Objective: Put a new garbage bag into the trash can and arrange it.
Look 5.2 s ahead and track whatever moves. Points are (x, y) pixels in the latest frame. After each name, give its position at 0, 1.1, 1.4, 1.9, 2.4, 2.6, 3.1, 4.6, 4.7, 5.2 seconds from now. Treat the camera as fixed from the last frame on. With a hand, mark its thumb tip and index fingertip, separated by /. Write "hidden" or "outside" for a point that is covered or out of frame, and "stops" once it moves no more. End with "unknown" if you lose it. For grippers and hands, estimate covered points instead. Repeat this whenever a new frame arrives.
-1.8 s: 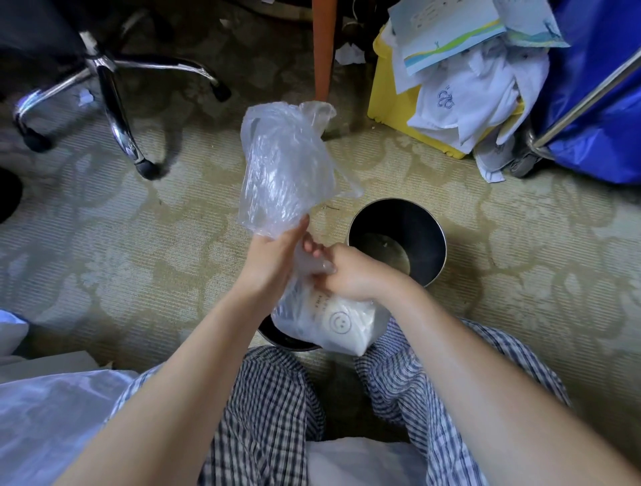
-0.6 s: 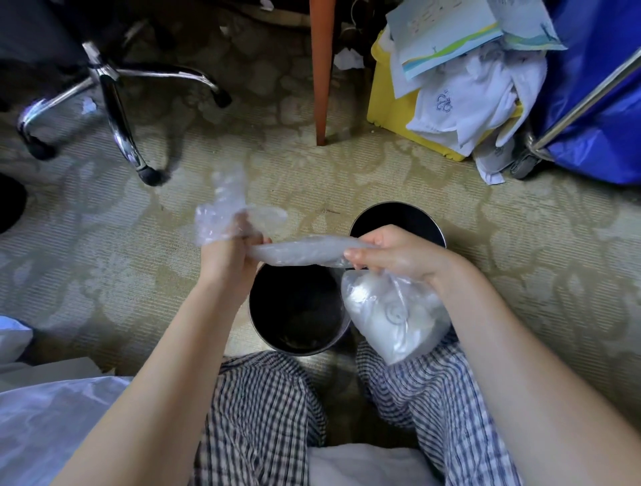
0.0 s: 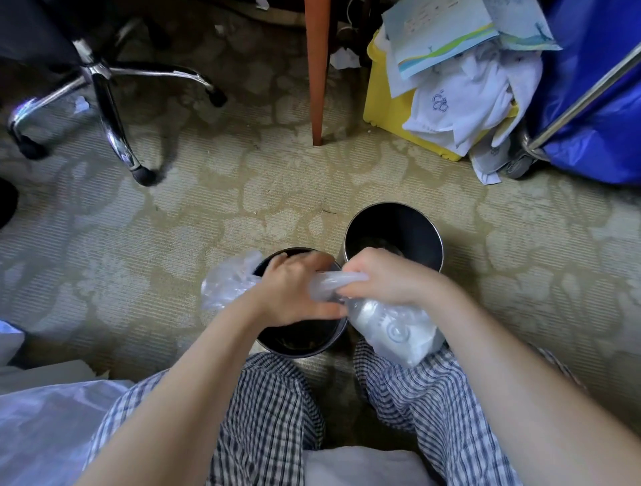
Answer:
clear garbage bag with paper cups: (366, 306) (303, 258) (328, 236) (349, 231) (327, 238) (320, 235) (334, 267) (322, 273) (322, 272) (316, 255)
left hand: (352, 306)/(333, 267) (328, 263)/(326, 254) (325, 271)/(341, 250) (336, 277)/(325, 287) (313, 262)/(288, 279) (310, 254)/(288, 274) (344, 266)/(343, 264) (322, 229)/(321, 241) (321, 230)/(329, 240) (302, 231)/(291, 236)
right hand: (339, 293)/(361, 295) (331, 239)/(305, 265) (335, 236)/(316, 236) (360, 217)/(352, 223) (340, 221)/(348, 245) (313, 266)/(339, 276) (332, 292)/(344, 303) (337, 233)/(318, 228) (337, 230)/(320, 224) (342, 230)/(327, 229)

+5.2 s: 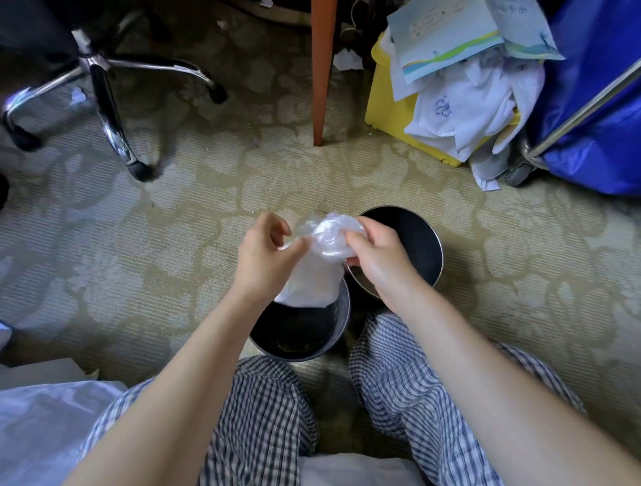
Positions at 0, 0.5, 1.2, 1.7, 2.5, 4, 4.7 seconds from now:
clear garbage bag with paper cups: (319, 259) (322, 236) (326, 234) (311, 223) (329, 282) hidden hidden
left hand: (305, 234)/(293, 239) (317, 240)/(339, 266) (308, 226)/(322, 275) (335, 245)/(316, 279) (329, 257)/(316, 284) unknown
right hand: (345, 233)/(330, 232) (318, 257)/(343, 272) (329, 249)/(322, 254) (322, 250)/(328, 269) (320, 250)/(324, 271) unknown

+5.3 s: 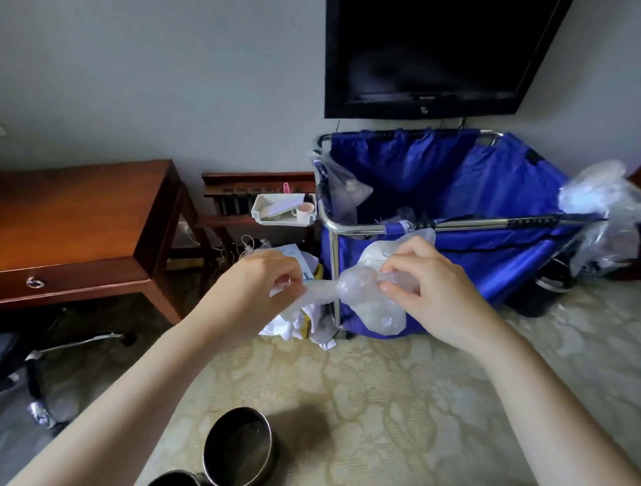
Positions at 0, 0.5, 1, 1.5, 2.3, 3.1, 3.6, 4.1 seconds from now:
clear garbage bag with paper cups: (371, 291) (444, 236) (432, 156) (443, 168) (475, 213) hidden hidden hidden
left hand: (302, 284)/(296, 291) (387, 218)/(379, 226) (393, 149)/(391, 154) (417, 169)/(418, 172) (451, 214)/(451, 218) (444, 200)/(441, 205) (477, 262)/(470, 266) (608, 465)/(589, 459)
right hand: (376, 283)/(381, 284) (447, 226)/(458, 229) (443, 152)/(446, 153) (455, 162)/(452, 165) (483, 209)/(479, 213) (459, 197)/(458, 198) (490, 274)/(489, 275) outside

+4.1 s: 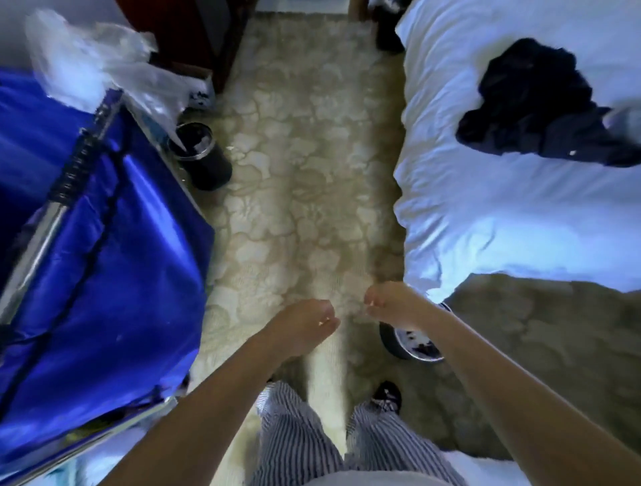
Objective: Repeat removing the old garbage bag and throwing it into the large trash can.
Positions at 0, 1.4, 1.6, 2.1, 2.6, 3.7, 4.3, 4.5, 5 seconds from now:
left hand: (334, 317)/(327, 330) outside outside outside outside outside outside outside outside
right hand: (365, 307)/(367, 313) outside outside outside outside outside outside outside outside

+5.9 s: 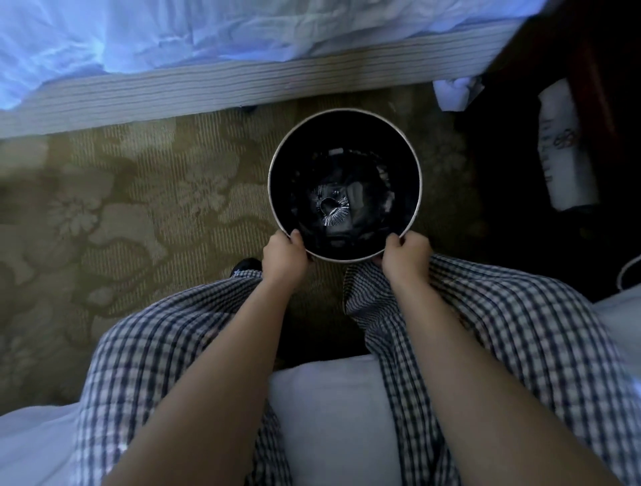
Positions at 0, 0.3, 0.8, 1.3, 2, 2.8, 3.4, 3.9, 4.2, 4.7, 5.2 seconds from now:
black trash can sleeve with silver rim: (345, 185) (343, 185) (238, 153) (182, 168) (190, 191) stops
clear garbage bag with foil cup: (343, 198) (343, 198) (343, 198) (343, 198) (343, 198) (343, 198) (343, 198) (341, 195) (344, 183) (343, 169) (341, 152)
left hand: (294, 227)/(296, 239) (279, 249)/(290, 271) (176, 243)/(196, 261) (151, 227)/(158, 242) (180, 236)/(179, 240) (251, 186)/(251, 195) (270, 214)/(278, 237) (278, 214)/(296, 226) (281, 184)/(291, 189) (303, 172)/(308, 186) (316, 127)/(339, 142)
right hand: (393, 236)/(383, 247) (408, 245)/(399, 268) (325, 217)/(311, 230) (240, 198)/(237, 211) (230, 208)/(237, 213) (364, 201)/(370, 191) (403, 200)/(389, 214) (393, 206)/(382, 217) (397, 197)/(395, 198) (363, 173)/(361, 171) (336, 130)/(328, 121)

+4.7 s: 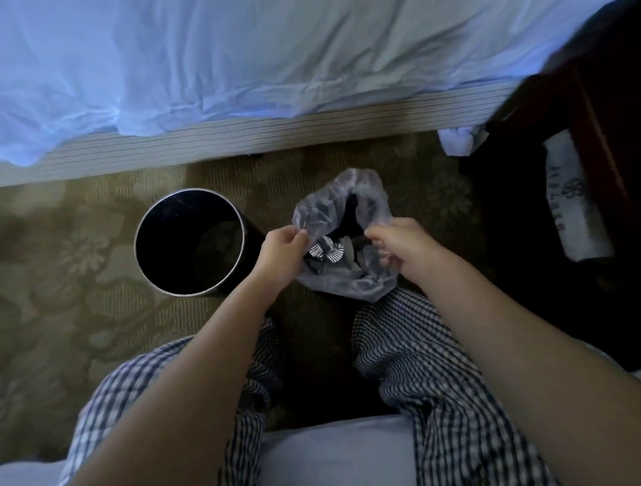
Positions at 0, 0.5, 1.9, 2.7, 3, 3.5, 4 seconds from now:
clear garbage bag with foil cup: (343, 238) (339, 226) (311, 241) (301, 221) (312, 214) (313, 221) (331, 223)
left hand: (304, 233)/(308, 247) (317, 194)/(338, 213) (301, 240)/(290, 258) (257, 196)/(256, 216) (291, 209)/(291, 224) (297, 204)/(286, 224) (309, 207)/(288, 232)
right hand: (365, 234)/(362, 233) (336, 199)/(328, 189) (365, 176)/(353, 164) (422, 165)/(411, 168) (372, 179)/(380, 157) (330, 209)/(338, 223) (364, 180)/(367, 206)

